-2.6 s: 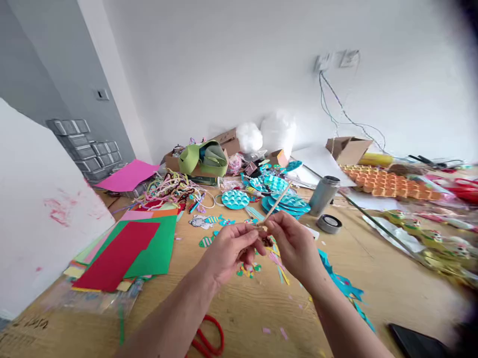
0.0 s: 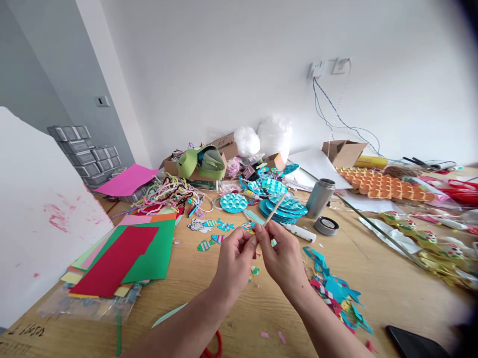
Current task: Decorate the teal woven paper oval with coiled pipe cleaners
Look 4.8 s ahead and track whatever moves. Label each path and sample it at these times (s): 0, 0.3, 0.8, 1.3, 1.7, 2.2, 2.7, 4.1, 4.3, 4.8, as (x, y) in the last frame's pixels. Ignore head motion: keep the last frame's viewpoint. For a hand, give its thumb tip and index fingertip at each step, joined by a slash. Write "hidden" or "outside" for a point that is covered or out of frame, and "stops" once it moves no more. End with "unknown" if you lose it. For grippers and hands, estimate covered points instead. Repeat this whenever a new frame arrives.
thin wooden stick: (270, 217) (267, 219) (267, 216) (268, 216) (267, 216) (270, 218) (247, 208) (375, 209) (302, 257) (279, 339)
tan coiled strip: hidden hidden hidden (254, 242) (253, 240) (248, 246) (244, 253) hidden hidden (230, 287)
left hand: (261, 233)/(257, 247) (261, 234)/(254, 249) (260, 232)/(254, 248) (254, 228)/(256, 242) (259, 232)/(256, 243) (266, 236)/(258, 247) (251, 225)/(249, 235) (277, 259)/(274, 285) (236, 241)/(240, 255) (232, 279)/(242, 261)
right hand: (257, 226)/(265, 244) (253, 229)/(261, 244) (255, 228)/(259, 242) (259, 223)/(263, 241) (258, 229)/(259, 242) (257, 230)/(262, 244) (257, 227)/(250, 231) (366, 198)/(361, 210) (296, 233)/(304, 250) (266, 287)/(287, 310)

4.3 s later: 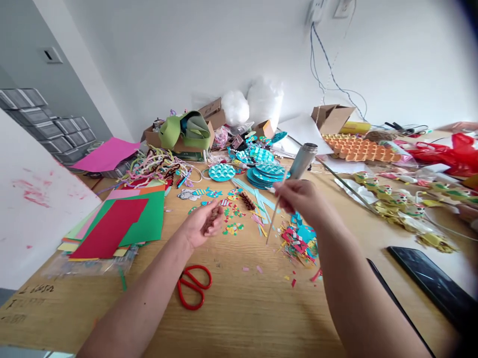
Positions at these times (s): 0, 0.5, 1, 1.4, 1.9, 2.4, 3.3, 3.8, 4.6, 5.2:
thin wooden stick: (276, 208) (248, 276) (243, 291) stops
tan coiled strip: hidden (216, 239) (220, 254) (233, 229) stops
left hand: (219, 202)/(224, 213) (217, 232)/(227, 218) (227, 247)/(234, 226) (219, 222)/(225, 221) (226, 234)/(228, 230) (226, 234)/(225, 231) (224, 231)/(221, 228) (224, 230)/(223, 227) (226, 233)/(230, 227) (228, 235)/(228, 231)
right hand: (272, 188)/(279, 202) (247, 236)/(263, 250) (225, 246)/(222, 244) (242, 227)/(238, 225) (240, 229)/(236, 228) (239, 229)/(240, 233) (243, 226)/(244, 233) (255, 218)/(240, 226) (245, 225)/(246, 230) (243, 228)/(244, 232)

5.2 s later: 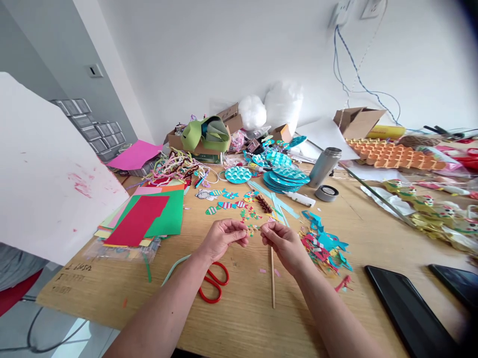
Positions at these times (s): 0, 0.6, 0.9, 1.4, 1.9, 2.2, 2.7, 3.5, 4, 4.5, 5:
tan coiled strip: (254, 229) (255, 225) (252, 223) (251, 219) (248, 221) (248, 221) (250, 221) (258, 227) (260, 242) (249, 250) (248, 255)
left hand: (248, 233)/(247, 230) (251, 236)/(248, 233) (251, 236)/(251, 233) (250, 234)/(251, 234) (252, 236)/(254, 243) (249, 235)/(254, 234) (248, 237)/(255, 241) (258, 233)/(254, 238) (260, 235)/(263, 237) (257, 237)/(257, 237) (258, 239)/(257, 240)
right hand: (263, 228)/(263, 233) (263, 227)/(262, 222) (253, 235)/(251, 240) (255, 235)/(254, 241) (256, 237)/(254, 244) (259, 234)/(257, 241) (258, 237)/(254, 242) (269, 223)/(265, 225) (271, 224)/(267, 227) (259, 234)/(257, 238) (260, 234)/(260, 239)

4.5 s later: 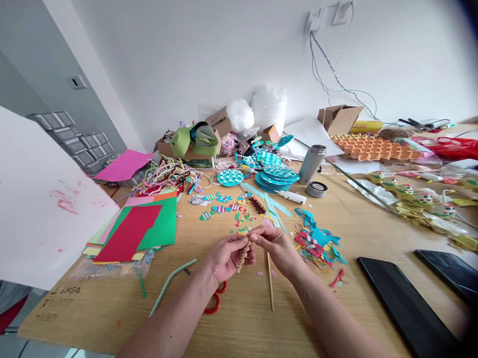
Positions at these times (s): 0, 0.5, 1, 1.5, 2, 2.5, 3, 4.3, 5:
tan coiled strip: (243, 255) (243, 260) (244, 261) (244, 259) (246, 264) (245, 259) (240, 238) (249, 268) (249, 270)
left hand: (250, 241)/(251, 241) (251, 242)/(250, 244) (254, 243)/(252, 245) (253, 240)/(250, 243) (257, 244)/(255, 248) (252, 245)/(256, 244) (243, 233)/(241, 231) (255, 248)/(258, 254) (260, 254)/(262, 259)
right hand: (252, 237)/(251, 241) (253, 237)/(253, 242) (251, 239)/(255, 247) (254, 232)/(254, 244) (250, 237)/(257, 249) (253, 235)/(257, 242) (237, 248)/(239, 244) (252, 237)/(254, 247) (250, 237)/(258, 253)

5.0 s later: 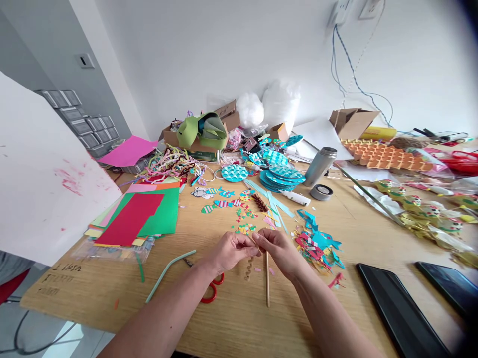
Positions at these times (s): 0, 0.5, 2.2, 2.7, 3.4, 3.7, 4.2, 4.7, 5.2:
thin wooden stick: (267, 274) (267, 274) (267, 274) (267, 274) (267, 274) (267, 274) (267, 274) (269, 267) (245, 251)
tan coiled strip: (249, 266) (242, 236) hidden hidden hidden hidden hidden hidden hidden
pale green paper strip: (168, 266) (168, 266) (168, 266) (168, 266) (173, 262) (173, 253) (228, 265) (231, 246) (242, 240)
left hand: (261, 250)/(262, 255) (245, 227)/(246, 233) (243, 226)/(244, 226) (238, 222)/(240, 220) (177, 261)/(176, 260) (169, 254)/(171, 259) (237, 260)/(235, 262) (241, 239)/(237, 242) (249, 230)/(251, 229)
right hand: (253, 233)/(259, 249) (245, 241)/(247, 249) (266, 188)/(265, 188) (265, 199)/(271, 204) (236, 264)/(240, 271) (239, 260)/(244, 267) (236, 240)/(238, 250) (270, 256)/(273, 264) (243, 237)/(249, 248)

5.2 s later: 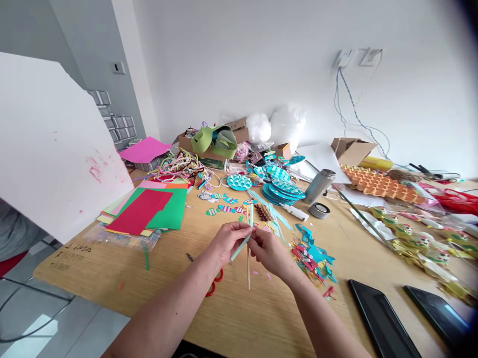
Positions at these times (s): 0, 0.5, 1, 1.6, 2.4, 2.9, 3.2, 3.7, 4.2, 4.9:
thin wooden stick: (249, 248) (242, 251) (239, 244) (233, 212) (248, 228) (243, 234) (240, 240) stops
pale green paper strip: (246, 238) (251, 241) (271, 236) (268, 259) (274, 248) (272, 253) (271, 256) stops
left hand: (255, 229)/(256, 230) (260, 236)/(257, 239) (245, 226)/(243, 214) (228, 211)/(210, 193) (248, 229)/(252, 225) (252, 233)/(253, 230) (252, 235)/(253, 231) (253, 235)/(254, 231) (252, 235)/(253, 229) (249, 234)/(255, 229)
right hand: (248, 236)/(252, 247) (257, 225)/(255, 228) (273, 221)/(273, 225) (256, 235)/(255, 239) (266, 228)/(265, 233) (257, 232)/(255, 238) stops

